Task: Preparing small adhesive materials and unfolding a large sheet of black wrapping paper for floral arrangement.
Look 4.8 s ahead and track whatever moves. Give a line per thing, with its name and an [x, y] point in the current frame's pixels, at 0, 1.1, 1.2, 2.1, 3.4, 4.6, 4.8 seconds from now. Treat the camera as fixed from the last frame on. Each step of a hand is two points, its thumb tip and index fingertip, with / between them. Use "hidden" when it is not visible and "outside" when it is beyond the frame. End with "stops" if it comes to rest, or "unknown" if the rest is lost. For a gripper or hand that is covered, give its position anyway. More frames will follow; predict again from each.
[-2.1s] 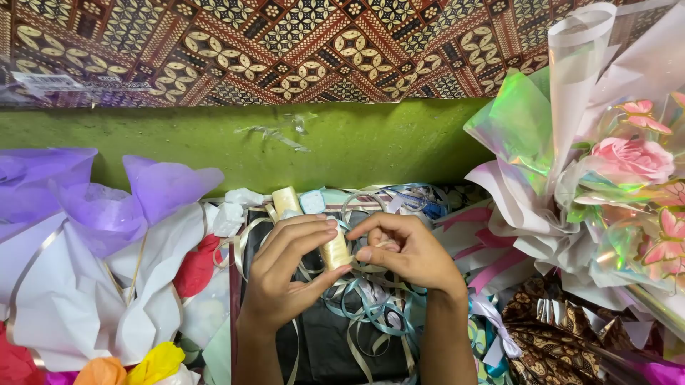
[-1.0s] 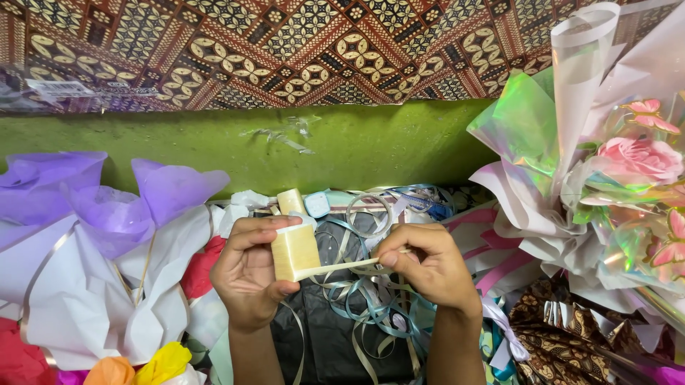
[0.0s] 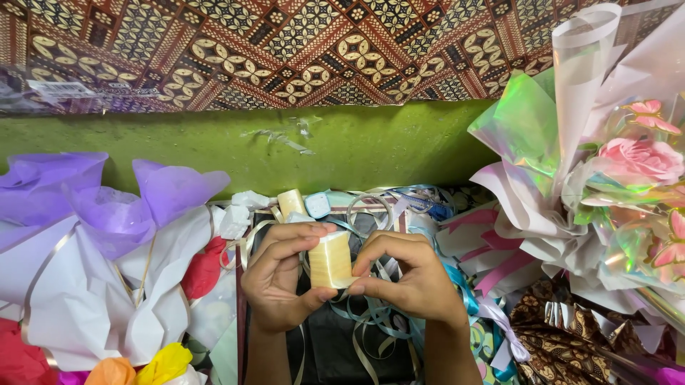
white foam block wrapped in cream ribbon: [330, 259] [332, 256] [333, 257] [330, 267] [339, 257] [349, 265] [349, 269]
cream satin ribbon: [351, 282] [357, 278] [356, 278] [365, 302] [365, 279] [367, 281] [373, 278]
left hand: [331, 288]/[316, 243] [341, 282]/[325, 236] [340, 286]/[328, 240] [338, 298]/[327, 248] [346, 285]/[324, 228] [361, 294]/[341, 244] [360, 296]/[340, 248]
right hand: [347, 288]/[356, 276] [364, 283]/[369, 279] [365, 281]/[369, 276] [384, 319]/[397, 308] [360, 267]/[345, 263] [377, 271]/[391, 277] [372, 275]/[389, 278]

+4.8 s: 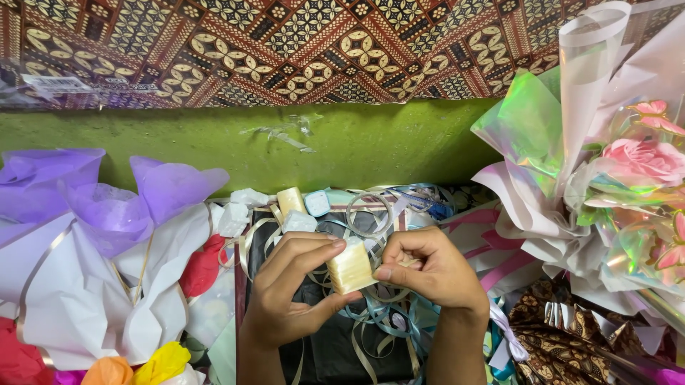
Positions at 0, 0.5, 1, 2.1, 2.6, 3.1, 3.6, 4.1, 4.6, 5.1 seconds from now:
white foam block wrapped in cream ribbon: [350, 267] [348, 267] [354, 264] [344, 247] [345, 258] [343, 256] [337, 248] [349, 252] [355, 259] [355, 259]
cream satin ribbon: [374, 277] [376, 273] [382, 274] [368, 258] [368, 270] [365, 269] [364, 267] [371, 266] [377, 264] [378, 269]
left hand: [361, 295]/[341, 247] [361, 297]/[336, 244] [365, 296]/[341, 236] [368, 268]/[349, 224] [367, 293]/[342, 232] [363, 290]/[336, 230] [329, 285]/[320, 222] [364, 279]/[343, 221] [373, 278]/[357, 230] [373, 279]/[350, 230]
right hand: [373, 273]/[389, 277] [373, 273]/[383, 275] [374, 277]/[394, 276] [356, 256]/[371, 259] [373, 255]/[384, 267] [364, 256]/[386, 265] [365, 253]/[338, 253] [358, 256]/[381, 266] [364, 265]/[372, 270] [377, 264]/[386, 266]

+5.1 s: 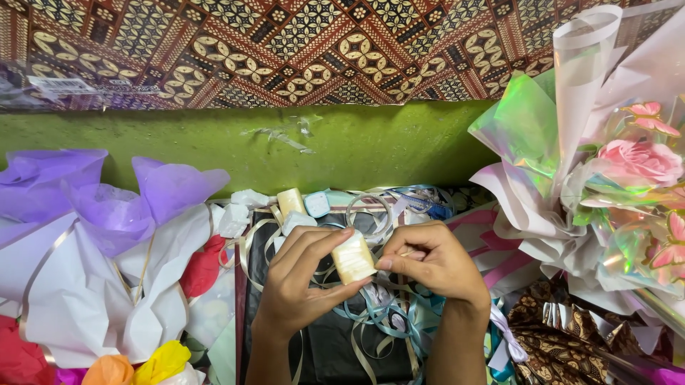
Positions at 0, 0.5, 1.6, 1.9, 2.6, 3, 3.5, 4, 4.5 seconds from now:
white foam block wrapped in cream ribbon: [353, 258] [353, 259] [347, 244] [336, 244] [341, 247] [342, 250] [337, 249] [340, 254] [339, 247]
cream satin ribbon: [377, 268] [377, 266] [367, 256] [365, 261] [362, 269] [362, 270] [360, 274] [365, 263] [361, 252]
left hand: [371, 278]/[348, 230] [371, 280]/[347, 235] [364, 264]/[351, 218] [343, 259]/[344, 218] [350, 262]/[350, 220] [347, 263]/[356, 225] [341, 260]/[349, 224] [338, 260]/[350, 218] [328, 239]/[345, 205]
right hand: [376, 263]/[385, 266] [376, 256]/[384, 263] [360, 233]/[352, 238] [362, 270]/[374, 259] [367, 261]/[364, 266] [370, 257]/[386, 274] [370, 277]/[370, 270] [367, 260]/[374, 267] [359, 247]/[374, 252]

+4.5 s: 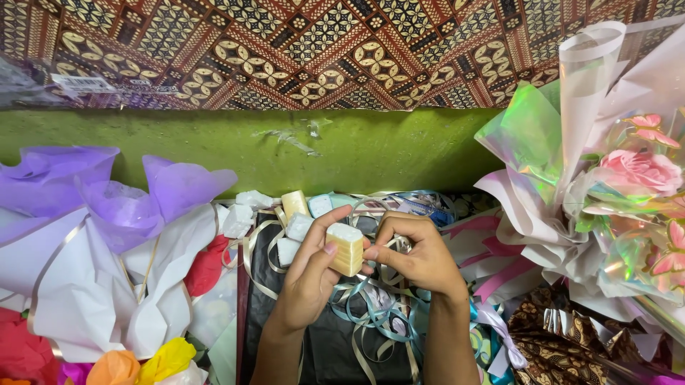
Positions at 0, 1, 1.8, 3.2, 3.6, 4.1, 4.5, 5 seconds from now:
white foam block wrapped in cream ribbon: [345, 249] [344, 249] [342, 247] [354, 250] [338, 235] [333, 235] [345, 246] [333, 247]
left hand: [334, 241]/[350, 209] [347, 248]/[357, 234] [367, 253]/[361, 236] [340, 240]/[366, 216] [328, 227]/[340, 214] [322, 227]/[333, 215] [331, 233]/[349, 220] [356, 260]/[352, 237]
right hand: [364, 250]/[378, 255] [361, 252]/[369, 260] [358, 260]/[366, 267] [370, 247]/[379, 254] [376, 244]/[387, 253] [373, 244]/[381, 252] [372, 242]/[379, 249] [356, 251]/[365, 257]

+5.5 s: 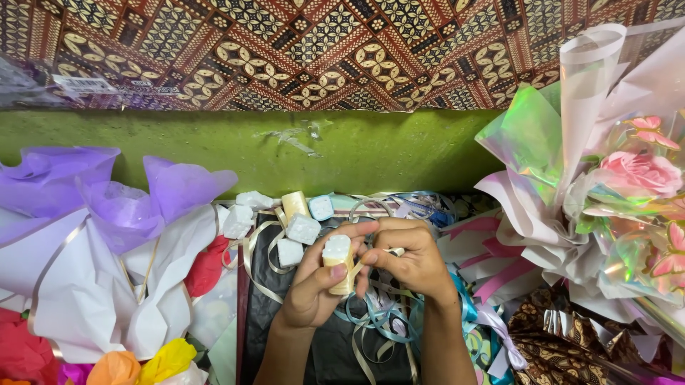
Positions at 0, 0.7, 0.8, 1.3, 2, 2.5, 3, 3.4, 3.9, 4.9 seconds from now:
white foam block wrapped in cream ribbon: [338, 263] [355, 254] [351, 247] [280, 249] [316, 241] [323, 240] [332, 243] [328, 246] [331, 257] [340, 251]
cream satin ribbon: [358, 267] [377, 254] [372, 251] [347, 239] [344, 256] [351, 253] [357, 247] [352, 242] [351, 252] [363, 247]
left hand: [345, 266]/[373, 225] [338, 246]/[360, 212] [342, 248]/[355, 210] [268, 253]/[280, 202] [315, 249]/[317, 201] [328, 246]/[323, 202] [327, 243]/[336, 201] [349, 251]/[337, 226] [337, 255]/[344, 234] [331, 238]/[355, 211]
right hand: [363, 254]/[376, 266] [378, 248]/[378, 267] [371, 243]/[374, 262] [388, 220]/[393, 245] [384, 242]/[372, 213] [367, 241]/[349, 248] [366, 237]/[364, 243] [349, 241]/[356, 242] [350, 248]/[354, 247] [364, 240]/[368, 242]

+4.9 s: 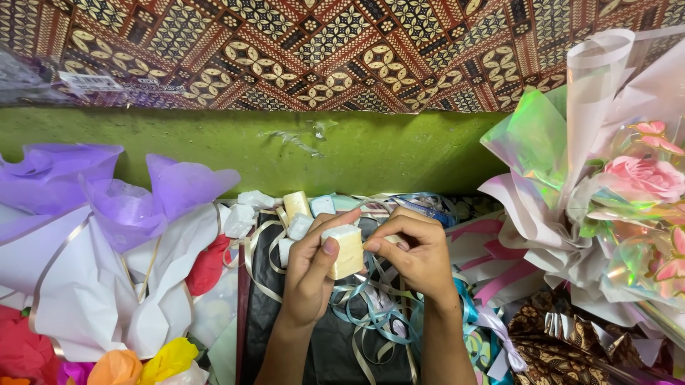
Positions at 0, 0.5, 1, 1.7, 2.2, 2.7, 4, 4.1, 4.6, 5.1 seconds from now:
white foam block wrapped in cream ribbon: [342, 251] [340, 248] [322, 235] [331, 250] [330, 253] [338, 239] [333, 246] [334, 245] [343, 242] [342, 250]
cream satin ribbon: [365, 247] [359, 245] [348, 246] [350, 245] [348, 246] [350, 239] [356, 239] [357, 240] [360, 239] [362, 244]
left hand: [334, 238]/[358, 211] [320, 227]/[354, 219] [320, 223]/[327, 217] [329, 241]/[338, 227] [339, 245]/[334, 231] [332, 225]/[347, 203] [334, 234]/[345, 225] [331, 231]/[346, 224] [329, 225]/[356, 216] [329, 232]/[361, 215]
right hand: [367, 241]/[370, 243] [358, 241]/[362, 243] [358, 248]/[367, 251] [348, 241]/[356, 243] [347, 243]/[357, 245] [346, 234]/[358, 241] [355, 235]/[369, 239] [356, 236]/[369, 241] [357, 234]/[365, 236] [361, 239]/[367, 240]

